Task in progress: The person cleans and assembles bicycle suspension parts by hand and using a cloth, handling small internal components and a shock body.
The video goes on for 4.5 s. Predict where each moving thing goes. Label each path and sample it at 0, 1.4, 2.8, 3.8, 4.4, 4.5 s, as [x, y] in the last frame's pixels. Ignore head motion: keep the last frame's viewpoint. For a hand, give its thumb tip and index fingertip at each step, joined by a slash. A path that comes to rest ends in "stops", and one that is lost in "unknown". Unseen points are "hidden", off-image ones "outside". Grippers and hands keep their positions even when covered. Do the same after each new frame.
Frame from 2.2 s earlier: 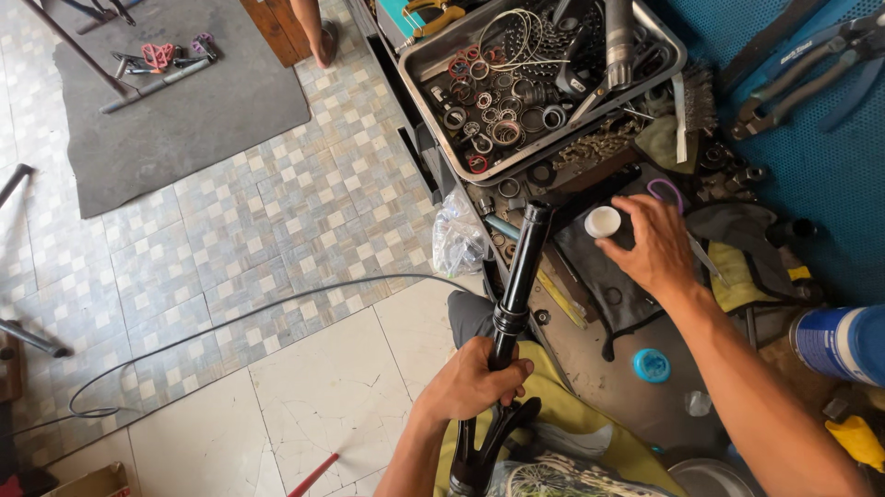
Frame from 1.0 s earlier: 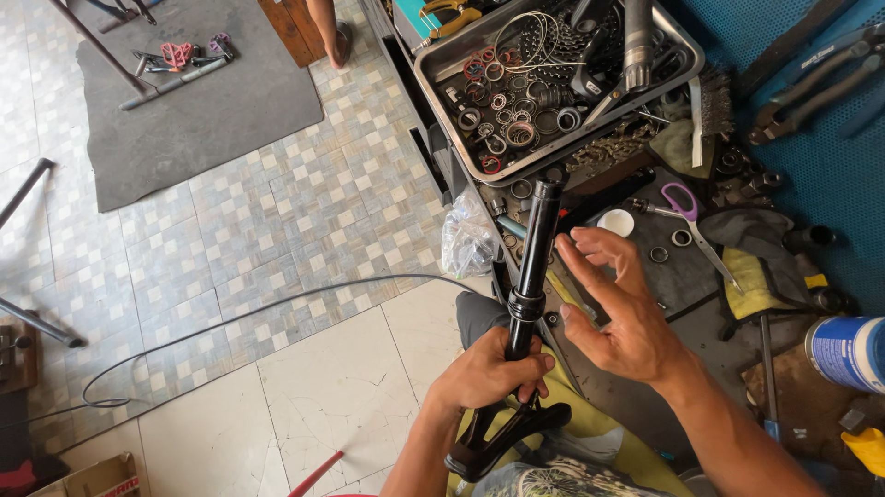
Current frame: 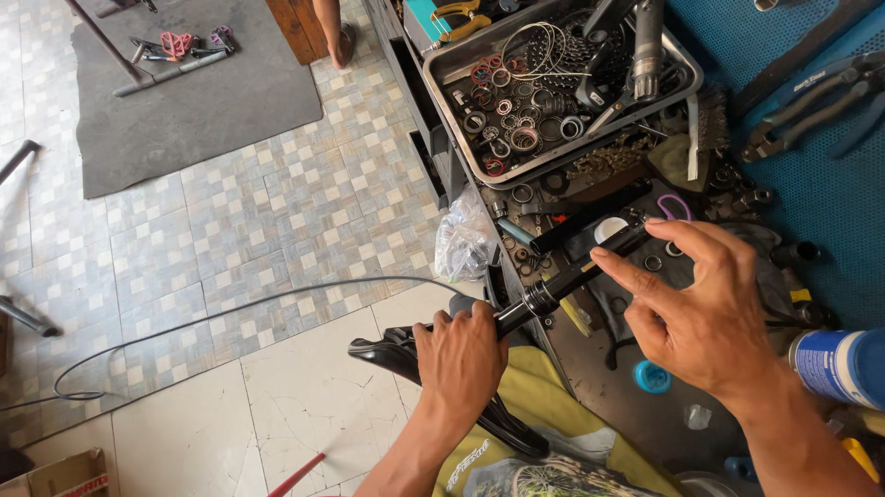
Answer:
black dropper seatpost with saddle: [512, 318] [504, 321] [509, 334] [517, 340] [571, 343] [592, 349]
left hand: [501, 335]/[480, 329] [503, 339]/[481, 338] [510, 348]/[488, 349] [511, 356]/[490, 355] [583, 361]/[547, 375] [610, 376]/[570, 390]
right hand: [640, 293]/[601, 261] [655, 270]/[635, 232] [649, 251]/[628, 220] [639, 262]/[626, 235] [722, 236]/[656, 211] [754, 228]/[683, 205]

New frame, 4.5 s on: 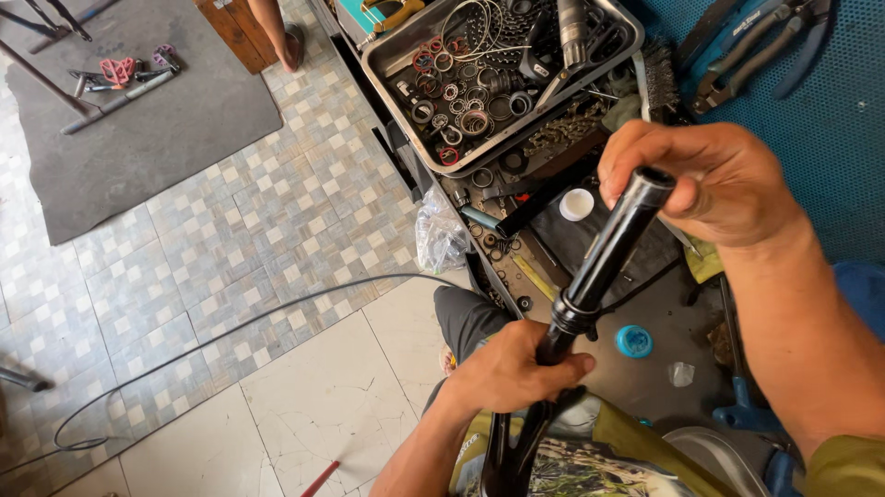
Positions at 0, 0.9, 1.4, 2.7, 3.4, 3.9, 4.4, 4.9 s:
black dropper seatpost with saddle: [557, 342] [556, 322] [543, 303] [554, 269] [497, 273] [509, 283] [611, 263] [700, 299]
black outer seatpost tube: [548, 196] [548, 196] [548, 196] [548, 196] [548, 196] [548, 196] [548, 196] [574, 183]
gray and yellow-green cloth: [702, 260] [702, 260] [702, 260] [702, 260] [699, 246] [726, 228] [721, 249] [721, 249]
left hand: [584, 362]/[549, 382] [588, 338]/[559, 351] [555, 313]/[544, 305] [571, 277]/[574, 267] [515, 283]/[520, 277] [531, 300]/[531, 293] [629, 274]/[622, 255] [543, 233]/[538, 200]
right hand: [687, 205]/[621, 189] [637, 231]/[622, 208] [597, 237]/[606, 199] [584, 335]/[604, 259] [694, 198]/[689, 180] [751, 171]/[767, 193] [625, 319]/[648, 267] [762, 334]/[746, 302]

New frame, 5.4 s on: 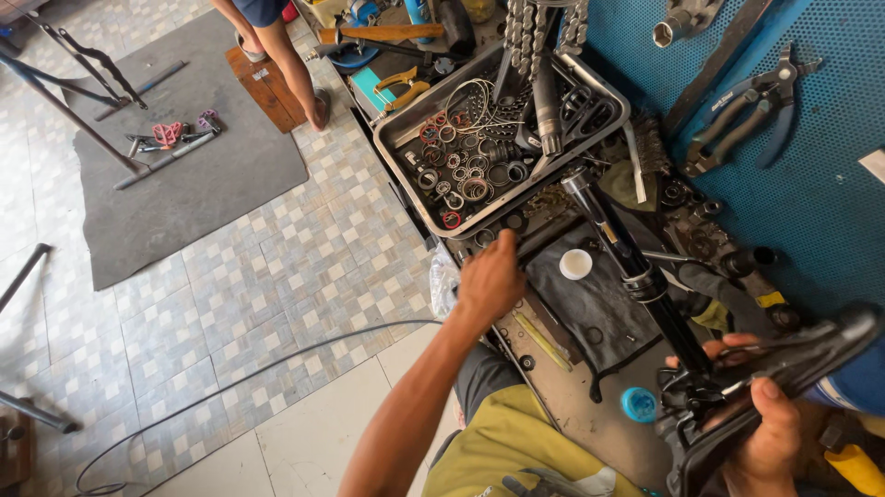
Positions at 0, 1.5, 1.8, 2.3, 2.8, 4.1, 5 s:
black dropper seatpost with saddle: [687, 352] [615, 337] [591, 347] [534, 338] hidden hidden hidden
black outer seatpost tube: [542, 237] [357, 202] [327, 171] [277, 69] [308, 65] [324, 75] [357, 98]
left hand: [516, 274]/[505, 245] [348, 171]/[349, 172] [284, 161]/[316, 128] [177, 21]/[235, 14] outside outside/[306, 16] [347, 53]/[371, 68]
right hand: [757, 375]/[731, 346] [657, 335]/[594, 326] [629, 338]/[570, 336] [566, 329]/[516, 339] unknown

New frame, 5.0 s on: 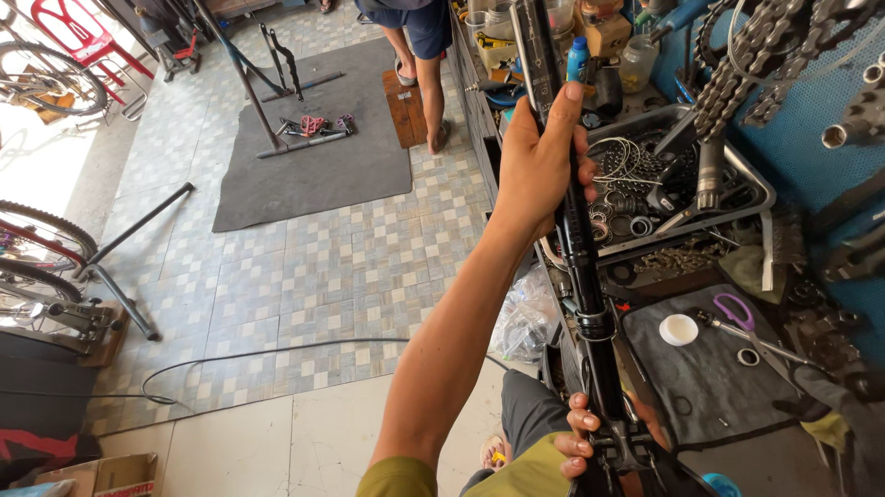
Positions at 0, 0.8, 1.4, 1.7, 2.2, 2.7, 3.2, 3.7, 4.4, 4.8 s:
black dropper seatpost with saddle: hidden hidden hidden hidden [624, 445] [643, 465] [627, 463] [625, 467] [632, 483] [617, 442]
black outer seatpost tube: [556, 124] [554, 131] [556, 144] [589, 183] [609, 236] [654, 255] [598, 244] [602, 234] [618, 252] [491, 292]
left hand: [572, 86]/[576, 104] [586, 126]/[580, 136] [609, 158]/[591, 169] [631, 183]/[614, 195] [652, 238]/[632, 244] [684, 315]/[676, 304] [670, 344]/[640, 352] [680, 346]/[644, 356] [690, 401]/[656, 363] [629, 490]/[620, 402]

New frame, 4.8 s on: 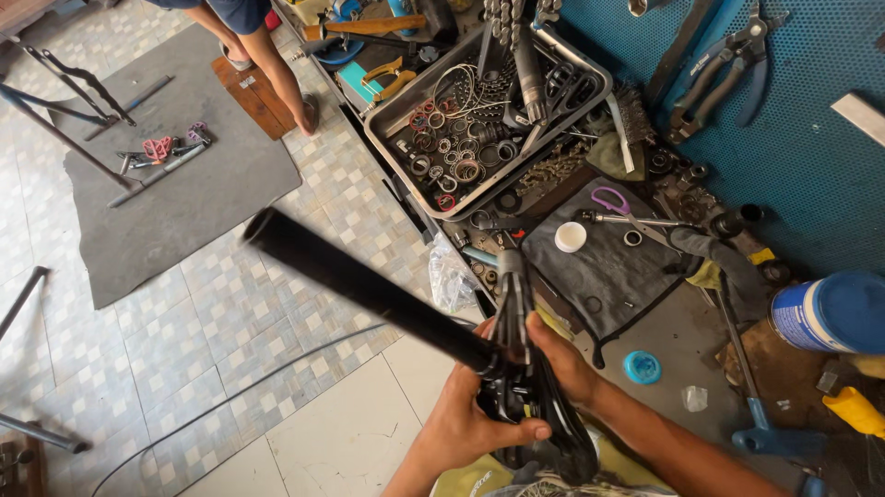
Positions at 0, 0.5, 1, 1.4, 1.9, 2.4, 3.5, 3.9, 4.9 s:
black dropper seatpost with saddle: [532, 387] [503, 390] [518, 389] [532, 403] [518, 386] [519, 386] [523, 413] [491, 337] [525, 395]
black outer seatpost tube: [371, 290] [407, 225] [446, 203] [515, 169] [481, 168] [467, 161] [544, 168] [570, 173] [533, 163]
gray and yellow-green cloth: [719, 269] [715, 268] [746, 295] [501, 341] [576, 311] [652, 266] [534, 325] [504, 306] [562, 328]
left hand: [546, 435]/[521, 351] [516, 379]/[487, 341] [539, 383]/[506, 329] [556, 379]/[530, 316] [543, 388]/[496, 311] [540, 377]/[494, 306] [543, 430]/[527, 329] [529, 363]/[478, 293] [548, 399]/[500, 328]
right hand: [540, 313]/[497, 328] [726, 258]/[748, 253] [812, 255]/[778, 256] [505, 327]/[517, 282] [606, 290]/[593, 271] [643, 284]/[631, 283] [511, 363]/[513, 332] [477, 300]/[496, 286] [541, 371]/[538, 351]

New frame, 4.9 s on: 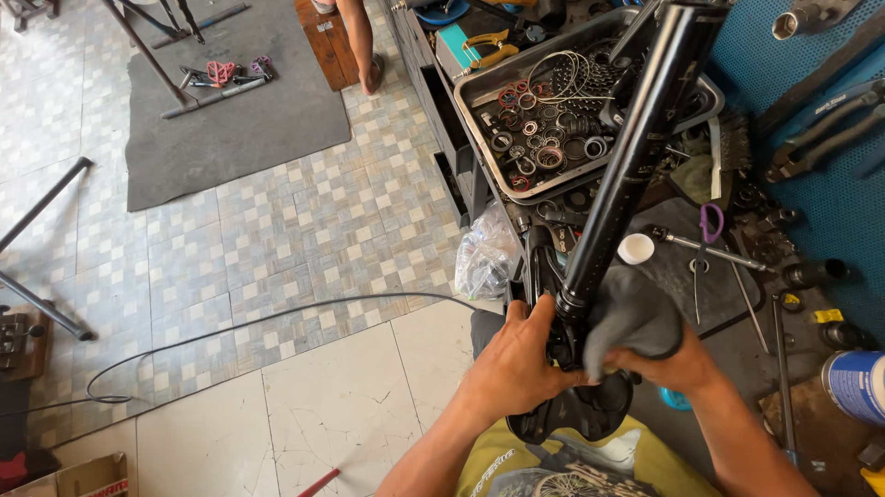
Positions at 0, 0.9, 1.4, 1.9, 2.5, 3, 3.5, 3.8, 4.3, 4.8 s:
black dropper seatpost with saddle: [570, 380] [572, 422] [544, 426] [541, 426] [534, 426] [535, 430] [523, 423] [504, 417] [521, 421] [541, 416]
black outer seatpost tube: [636, 155] [654, 190] [512, 235] [506, 249] [493, 247] [489, 243] [494, 231] [568, 224] [605, 215] [565, 182]
gray and yellow-green cloth: [632, 320] [603, 325] [536, 346] [537, 346] [519, 345] [515, 336] [514, 334] [529, 336] [558, 342] [563, 326]
left hand: [596, 387]/[554, 312] [599, 423]/[553, 354] [485, 314]/[466, 277] [527, 203]/[522, 205] [514, 212]/[507, 212] [521, 210]/[508, 208] [523, 211]/[511, 206] [483, 313]/[457, 287] [496, 335]/[487, 304] [513, 320]/[531, 297]
right hand: [596, 358]/[594, 340] [572, 364]/[572, 344] [524, 381]/[522, 379] [521, 369]/[516, 373] [488, 373]/[499, 375] [486, 374]/[496, 362] [475, 361]/[490, 365] [485, 353]/[490, 353] [508, 355]/[511, 353] [508, 351]/[510, 338]

